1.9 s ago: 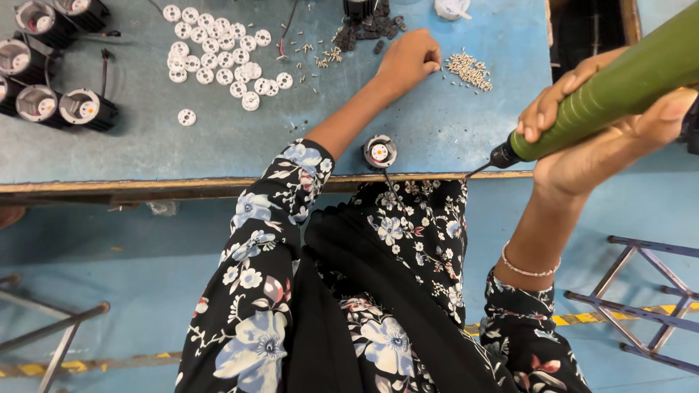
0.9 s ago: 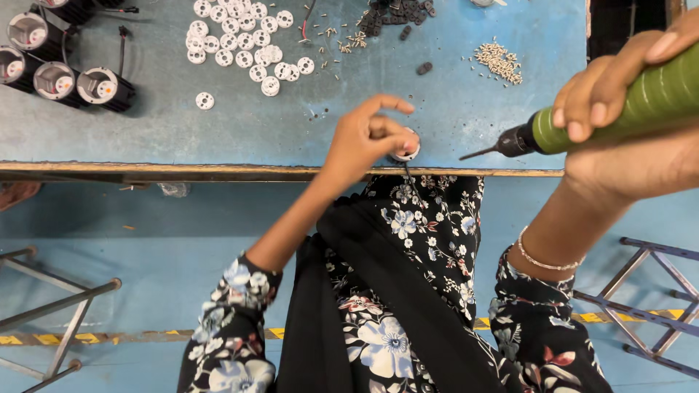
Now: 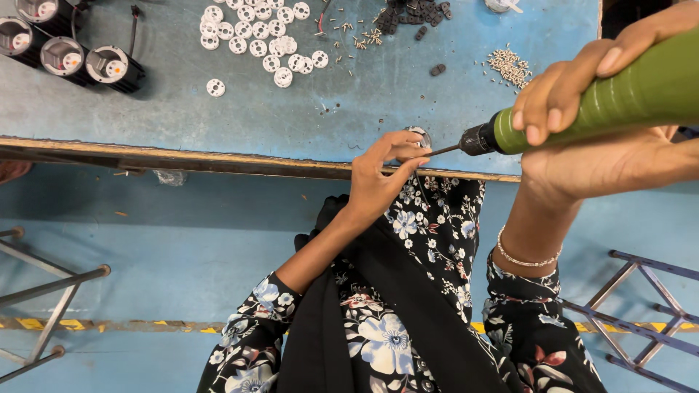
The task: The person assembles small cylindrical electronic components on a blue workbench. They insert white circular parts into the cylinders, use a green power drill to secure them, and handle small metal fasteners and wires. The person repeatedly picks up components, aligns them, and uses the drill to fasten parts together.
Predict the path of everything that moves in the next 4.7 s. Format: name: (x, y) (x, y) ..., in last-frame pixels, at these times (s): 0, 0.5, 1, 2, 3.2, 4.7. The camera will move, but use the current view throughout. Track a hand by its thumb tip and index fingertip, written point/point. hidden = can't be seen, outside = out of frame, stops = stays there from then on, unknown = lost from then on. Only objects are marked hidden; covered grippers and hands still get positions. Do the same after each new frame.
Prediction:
green electric screwdriver: (606, 100) (620, 94) (609, 87) (580, 70) (568, 57) (574, 60)
small silver screw: (426, 155) (435, 151) (439, 146) hidden hidden hidden
left hand: (422, 159)/(415, 137) (430, 162)/(401, 110) (423, 170)/(423, 145) stops
right hand: outside/(600, 96) outside/(597, 94) outside/(584, 88) (625, 108)/(533, 72) (609, 94)/(514, 66) (603, 98)/(514, 69)

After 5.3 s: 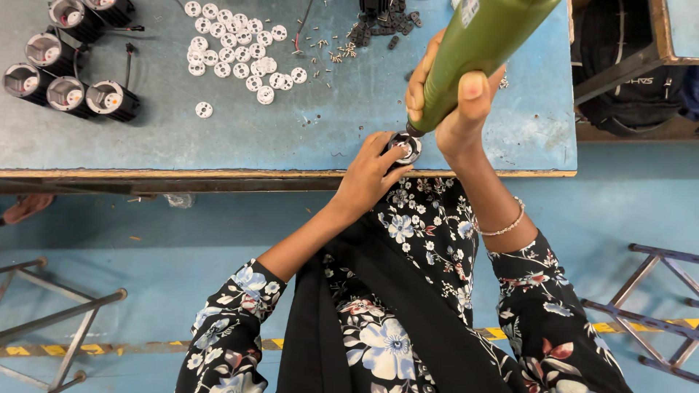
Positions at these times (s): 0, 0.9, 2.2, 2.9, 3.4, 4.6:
green electric screwdriver: (470, 49) (503, 46) (496, 43) (491, 41) (479, 42) (536, 50)
right hand: (475, 85)/(434, 67) (526, 73)/(463, 62) (524, 71)/(457, 62) (516, 74)/(451, 59) (503, 78)/(446, 53) (612, 77)/(498, 50)

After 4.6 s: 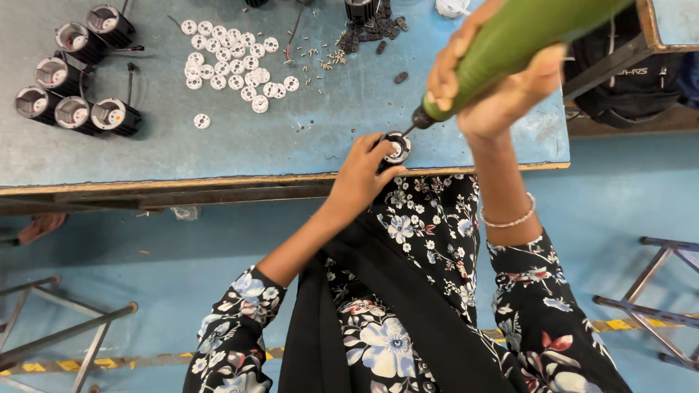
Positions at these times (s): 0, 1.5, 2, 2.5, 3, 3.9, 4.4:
green electric screwdriver: (508, 44) (422, 64) (430, 83) (430, 58) outside stops
black cylindrical lamp housing with wire: (394, 148) (398, 152) (399, 152) (398, 148) (402, 151) (410, 157) (408, 159)
left hand: (401, 171)/(392, 148) (408, 172)/(396, 152) (404, 171)/(395, 151) (407, 167)/(396, 147) (417, 173)/(393, 134) (395, 138)/(416, 167) (391, 137)/(418, 166)
right hand: (571, 63)/(469, 46) (506, 102)/(473, 83) (451, 89)/(489, 81) (479, 45)/(496, 42) (458, 162)/(458, 158) (419, 174)/(426, 165) (410, 186)/(412, 167)

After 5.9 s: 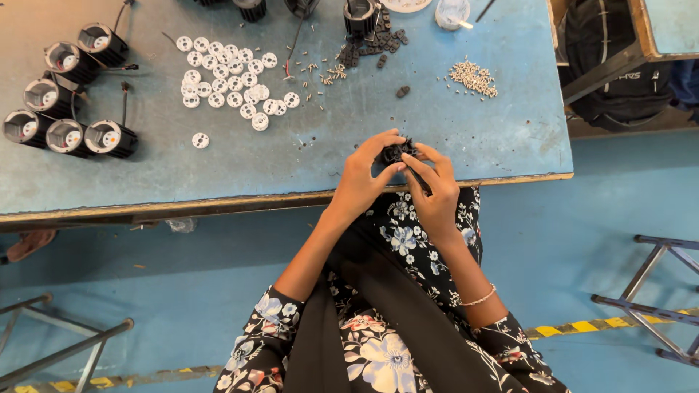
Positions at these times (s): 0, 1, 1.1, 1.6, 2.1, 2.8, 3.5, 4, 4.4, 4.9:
green electric screwdriver: (608, 40) (608, 40) (608, 40) (608, 40) (608, 40) (608, 40) (608, 40) (608, 40) (435, 26) (333, 106)
small black plastic clamp: (381, 61) (381, 61) (384, 61) (399, 62) (415, 142) (407, 145) hidden hidden hidden hidden
small silver screw: hidden hidden hidden hidden hidden hidden hidden (483, 70) (452, 38) (410, 91)
left hand: (403, 165)/(399, 138) (410, 167)/(402, 149) (411, 171)/(403, 152) (408, 167)/(402, 146) (408, 172)/(402, 141) (404, 154)/(397, 148) (403, 149)/(395, 148) stops
right hand: (405, 170)/(407, 155) (408, 108)/(397, 98) (396, 67)/(386, 61) (403, 65)/(396, 62) (418, 146)/(424, 140) (415, 148)/(427, 140) (481, 84)/(481, 81) (499, 59)/(501, 56) (449, 40)/(450, 39) (410, 92)/(411, 90)

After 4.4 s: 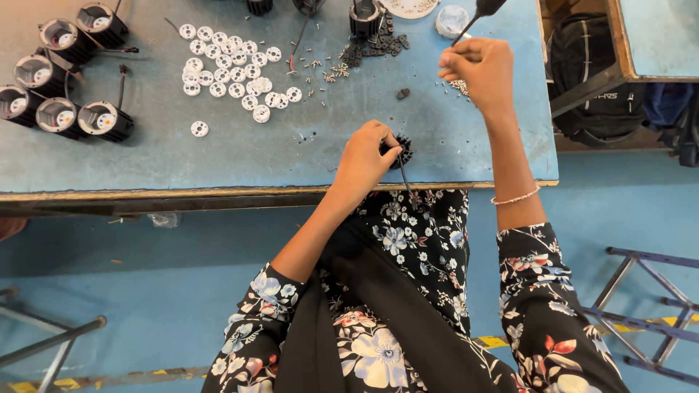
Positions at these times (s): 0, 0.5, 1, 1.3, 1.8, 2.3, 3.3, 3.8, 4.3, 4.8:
green electric screwdriver: (488, 4) (466, 22) (502, 43) (534, 48) (478, 58) (436, 76) (417, 74) (402, 81) (385, 89) (352, 114)
black cylindrical lamp housing with wire: (398, 151) (397, 150) (397, 150) (397, 150) (394, 149) (389, 147) (377, 145) (380, 145) (382, 148) (384, 153)
small silver screw: (448, 50) (410, 95) (423, 116) (437, 112) (455, 97) (468, 95) (387, 141) (387, 141) hidden hidden
right hand: (446, 52)/(446, 51) (410, 95)/(411, 94) (426, 116)/(429, 116) (441, 105)/(455, 107) (459, 93)/(470, 91) (478, 112)/(485, 69) (566, 52)/(473, 60) (544, 66)/(460, 65) (534, 60)/(453, 64) (516, 52)/(444, 60)

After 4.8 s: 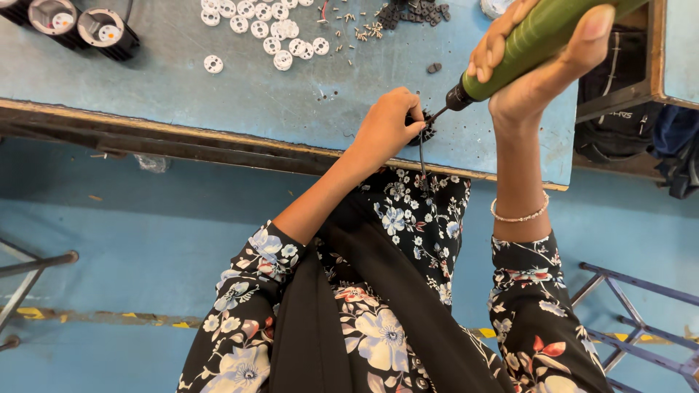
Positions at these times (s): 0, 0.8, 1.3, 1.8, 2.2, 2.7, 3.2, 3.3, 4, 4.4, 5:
green electric screwdriver: (541, 35) (573, 26) outside (698, 46) (693, 45) outside outside outside (692, 61) (654, 35) (609, 27)
black cylindrical lamp housing with wire: (421, 127) (422, 130) (438, 125) (438, 125) (438, 125) (438, 125) (438, 125) (438, 125) (438, 125) (427, 125) (422, 127)
small silver screw: hidden hidden hidden hidden hidden (493, 102) (471, 113) (469, 113) (468, 116) (445, 118) (431, 117)
left hand: (423, 125)/(414, 120) (424, 128)/(415, 123) (486, 65)/(485, 57) (483, 53)/(488, 49) (496, 51)/(498, 56) (486, 109)/(481, 102) (461, 123)/(457, 115) (461, 123)/(456, 115) (461, 123)/(458, 115) (426, 147)/(430, 112) (419, 146)/(420, 120)
right hand: (612, 41)/(514, 38) (642, 38)/(534, 29) outside outside/(668, 69) outside/(673, 42) outside outside outside outside outside/(628, 29) (679, 51)/(570, 36)

